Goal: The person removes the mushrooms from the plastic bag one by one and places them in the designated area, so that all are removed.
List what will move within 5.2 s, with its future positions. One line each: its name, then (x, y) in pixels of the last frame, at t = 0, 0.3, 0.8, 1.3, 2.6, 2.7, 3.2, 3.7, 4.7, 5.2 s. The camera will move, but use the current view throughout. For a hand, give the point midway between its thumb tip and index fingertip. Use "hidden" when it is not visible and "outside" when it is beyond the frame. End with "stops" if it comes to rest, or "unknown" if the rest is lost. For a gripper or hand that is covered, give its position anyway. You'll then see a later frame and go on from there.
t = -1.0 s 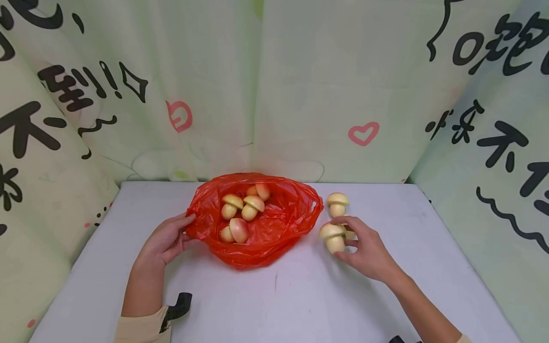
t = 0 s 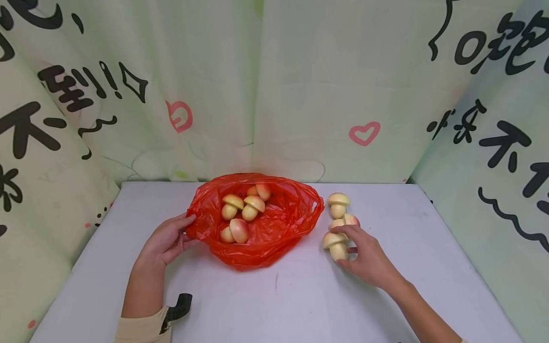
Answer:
right hand: (340, 245) (341, 245) (344, 244) (345, 244) (349, 242) (348, 241) (339, 232) (319, 225) (283, 219) (263, 221)

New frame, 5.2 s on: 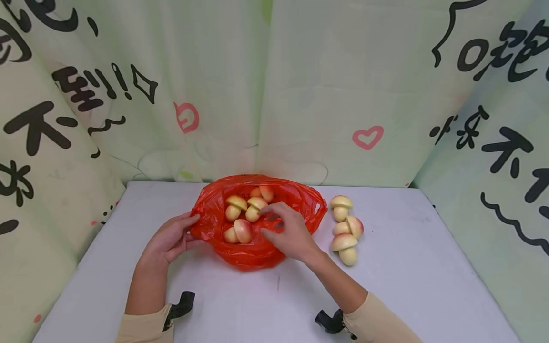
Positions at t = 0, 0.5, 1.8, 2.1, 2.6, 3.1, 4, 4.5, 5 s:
cream mushroom with pink cap: (239, 232) (239, 232) (236, 231) (235, 233) (235, 235) (235, 235) (240, 229) (243, 226) (252, 223)
right hand: (267, 221) (254, 225) (241, 232) (241, 232) (240, 234) (239, 234) (245, 228) (249, 226) (256, 222)

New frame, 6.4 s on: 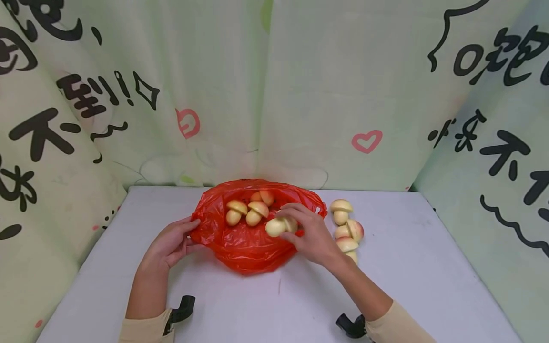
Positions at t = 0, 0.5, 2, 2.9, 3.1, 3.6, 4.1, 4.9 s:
cream mushroom with pink cap: (281, 226) (291, 227) (333, 221) (349, 214) (357, 209) (366, 207) (369, 210) (367, 214)
right hand: (285, 225) (294, 225) (336, 220) (354, 210) (360, 208) (370, 205) (372, 208) (368, 211)

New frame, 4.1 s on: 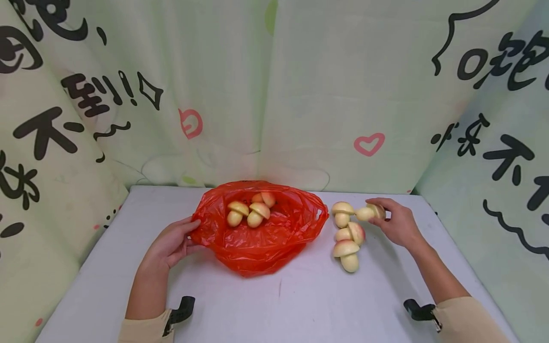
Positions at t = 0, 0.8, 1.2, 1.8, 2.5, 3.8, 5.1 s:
right hand: (373, 210) (370, 213) (369, 214) (366, 214) (366, 214) (351, 199) (304, 202)

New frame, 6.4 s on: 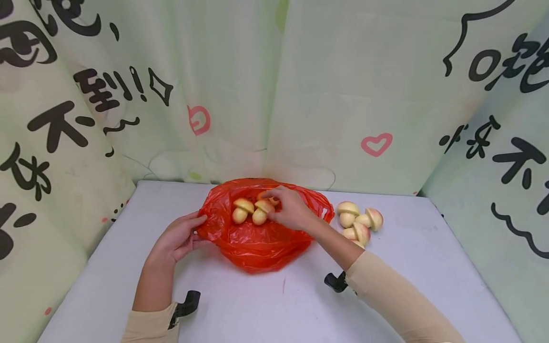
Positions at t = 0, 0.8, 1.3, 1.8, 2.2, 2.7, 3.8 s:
right hand: (270, 205) (264, 211) (262, 212) (262, 213) (263, 214) stops

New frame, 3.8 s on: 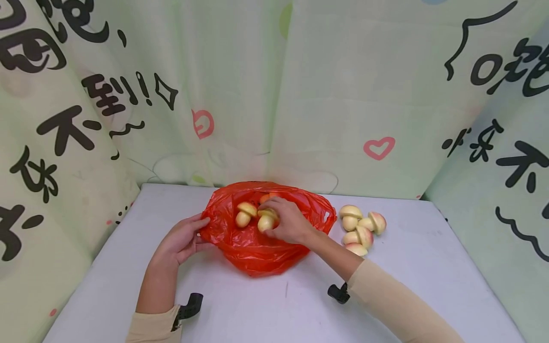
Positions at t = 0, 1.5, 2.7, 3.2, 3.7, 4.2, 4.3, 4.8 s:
cream mushroom with pink cap: (268, 220) (297, 225) (325, 225) (348, 225) (368, 230) (379, 236) (382, 237) (387, 242)
right hand: (268, 220) (298, 224) (326, 225) (349, 222) (367, 226) (378, 232) (380, 233) (385, 238)

